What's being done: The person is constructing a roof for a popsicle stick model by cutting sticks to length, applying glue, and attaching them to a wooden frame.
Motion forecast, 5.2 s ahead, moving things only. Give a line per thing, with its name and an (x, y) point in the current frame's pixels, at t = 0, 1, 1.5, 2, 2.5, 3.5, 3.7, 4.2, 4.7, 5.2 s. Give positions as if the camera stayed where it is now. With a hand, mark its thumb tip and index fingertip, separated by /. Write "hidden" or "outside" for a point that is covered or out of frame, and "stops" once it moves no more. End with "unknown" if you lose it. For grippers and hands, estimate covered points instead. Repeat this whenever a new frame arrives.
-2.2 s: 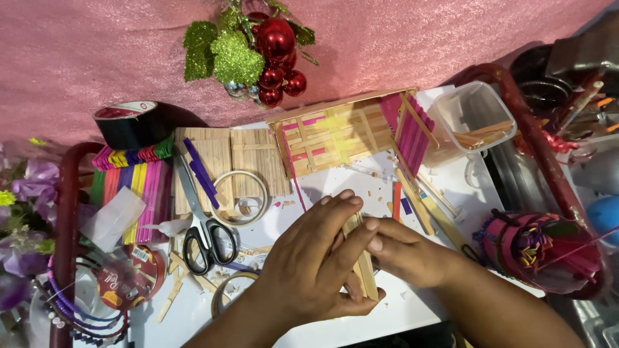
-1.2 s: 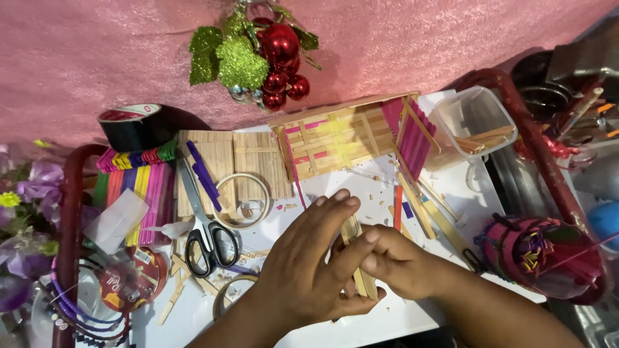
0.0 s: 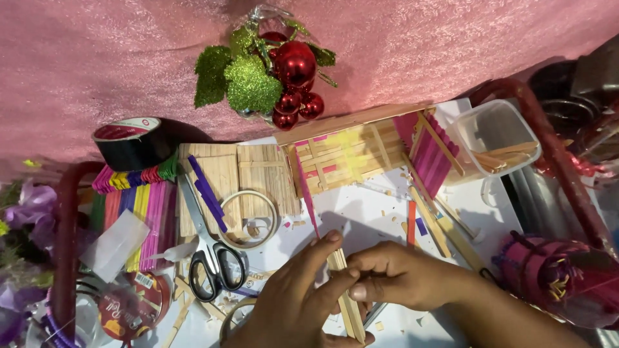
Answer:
bundle of plain popsicle sticks: (345, 293) (336, 287) (330, 292) (332, 289) (332, 287) (328, 278) (324, 279) (330, 288) (333, 281) (339, 286)
single plain popsicle stick: hidden hidden hidden hidden hidden hidden hidden (380, 227) (372, 222) (382, 211)
left hand: (373, 345)/(354, 268) (343, 310)/(320, 247) (336, 296)/(338, 281) (334, 297)/(335, 279) (336, 298)/(336, 270) (320, 287)/(320, 270) (321, 288)/(320, 271) (330, 288)/(329, 289) (323, 280)/(313, 240) (323, 252)/(294, 180)
right hand: (353, 294)/(353, 299) (346, 308)/(356, 301) (341, 306)/(349, 293) (342, 306)/(342, 286) (344, 302)/(337, 281) (350, 284)/(339, 266) (353, 278)/(343, 267) (398, 236)/(392, 221) (369, 281)/(370, 216) (394, 226)/(383, 210)

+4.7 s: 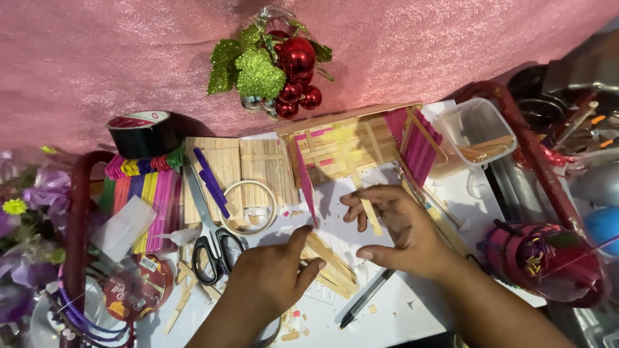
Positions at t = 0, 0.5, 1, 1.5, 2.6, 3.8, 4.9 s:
single plain popsicle stick: (365, 200) (373, 193) (366, 191) (361, 185) (357, 179) (352, 175) (351, 171)
popsicle stick house model with pink walls: (355, 147) (355, 147) (361, 150) (363, 159) (363, 155) stops
left hand: (320, 262)/(311, 227) (320, 228)/(295, 161) (332, 248)/(328, 219) (336, 255)/(336, 234) stops
right hand: (361, 254)/(362, 195) (385, 205)/(375, 192) (379, 196)/(367, 185) (370, 183)/(357, 183) (347, 186)/(340, 181) (337, 184)/(340, 192) (337, 187)/(343, 192)

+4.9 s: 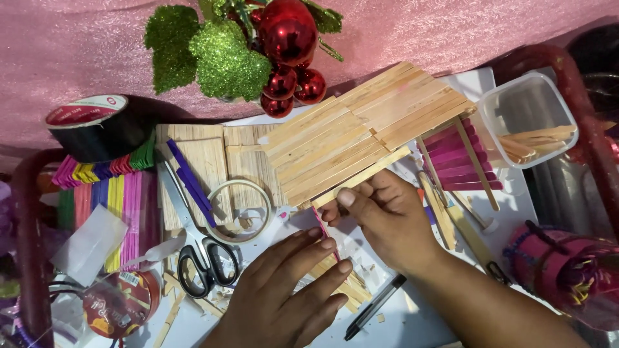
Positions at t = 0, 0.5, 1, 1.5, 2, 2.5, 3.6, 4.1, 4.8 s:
single plain popsicle stick: (362, 177) (359, 177) (374, 189) (369, 186) (370, 187) (369, 190) (371, 195) stops
left hand: (344, 299)/(346, 267) (342, 288)/(339, 252) (351, 293)/(342, 249) (346, 292)/(335, 250) (343, 292)/(334, 251) (344, 288)/(331, 257) (340, 287)/(329, 263) (342, 292)/(329, 265) (339, 293)/(329, 269)
right hand: (343, 197)/(351, 203) (339, 193)/(347, 205) (347, 205)/(343, 212) (347, 204)/(346, 214) (349, 210)/(348, 220) (345, 212)/(353, 223) (345, 212)/(349, 234) (346, 213)/(347, 236) (353, 210)/(350, 239)

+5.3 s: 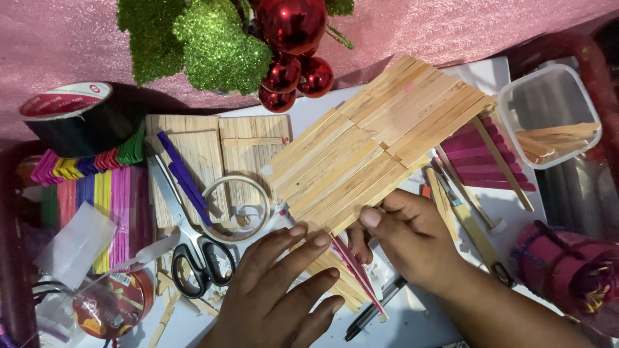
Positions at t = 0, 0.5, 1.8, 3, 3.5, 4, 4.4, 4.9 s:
single plain popsicle stick: (381, 196) (379, 197) (381, 203) (382, 208) (382, 208) (382, 205) (388, 212) (402, 243)
left hand: (342, 300)/(332, 275) (342, 299)/(332, 275) (339, 295)/(330, 272) (340, 295)/(334, 260) (337, 293)/(331, 257) (336, 293)/(330, 255) (332, 289)/(324, 254) (352, 320)/(317, 252)
right hand: (365, 215)/(361, 231) (358, 215)/(356, 240) (357, 226)/(362, 248) (358, 229)/(369, 252) (361, 230)/(354, 232) (357, 237)/(348, 229) (359, 240)/(348, 231) (361, 267)/(352, 253)

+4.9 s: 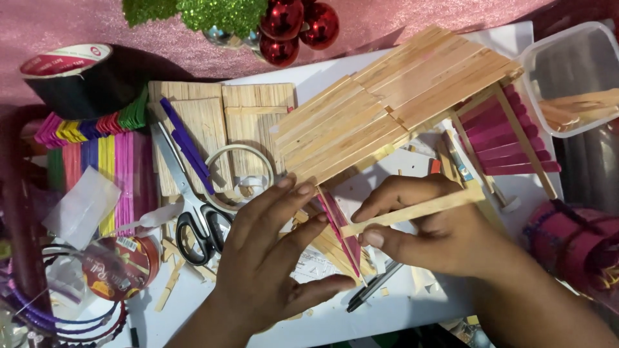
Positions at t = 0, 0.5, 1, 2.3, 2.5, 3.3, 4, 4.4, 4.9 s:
single plain popsicle stick: (411, 212) (413, 239) (418, 244) (419, 255) (419, 254) (426, 189) (447, 234) (441, 306) (450, 307)
popsicle stick house model with pink walls: (399, 125) (402, 134) (402, 136) (402, 140) (402, 139) (382, 132) (378, 143) (386, 158) (389, 166)
left hand: (357, 288)/(322, 218) (356, 294)/(319, 219) (357, 297)/(319, 220) (347, 289)/(317, 225) (347, 284)/(319, 228) (351, 287)/(327, 228) (304, 221)/(293, 163) (290, 206)/(295, 166) (294, 236)/(311, 184)
right hand: (367, 235)/(358, 221) (369, 261)/(355, 239) (372, 269)/(356, 254) (371, 284)/(358, 267) (372, 283)/(359, 268) (379, 210)/(372, 207) (396, 242)/(375, 208) (390, 277)/(387, 258) (407, 282)/(403, 269)

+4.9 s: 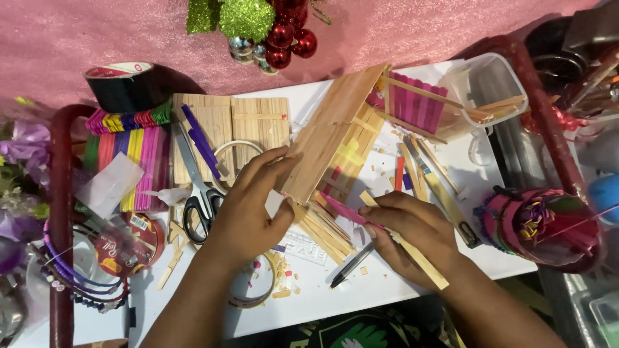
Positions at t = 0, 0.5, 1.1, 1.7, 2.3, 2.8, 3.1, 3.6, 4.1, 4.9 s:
single plain popsicle stick: (404, 241) (418, 247) (414, 265) (439, 275) (407, 230) (406, 228) (389, 244) (385, 253) (383, 233) (380, 210)
popsicle stick house model with pink walls: (355, 138) (344, 142) (340, 137) (380, 151) (396, 122) (384, 129) (380, 132) (347, 127) (315, 115) (374, 112)
black and clear pen: (356, 261) (356, 261) (356, 261) (356, 261) (356, 261) (356, 261) (356, 261) (356, 261) (356, 261) (369, 266)
left hand: (285, 202)/(299, 157) (284, 200)/(285, 151) (254, 199)/(262, 173) (324, 225)/(328, 196) (376, 206)/(380, 196) (379, 226)/(375, 161) (356, 200)/(349, 133) (252, 170)/(249, 134) (180, 163)/(162, 112) (300, 134)/(306, 105)
right hand: (372, 227)/(368, 214) (382, 234)/(379, 219) (376, 264)/(373, 245) (404, 271)/(408, 252) (382, 220)/(374, 205) (379, 229)/(379, 211) (369, 227)/(363, 220) (365, 248)/(352, 228) (351, 128)/(359, 84) (365, 214)/(353, 199)

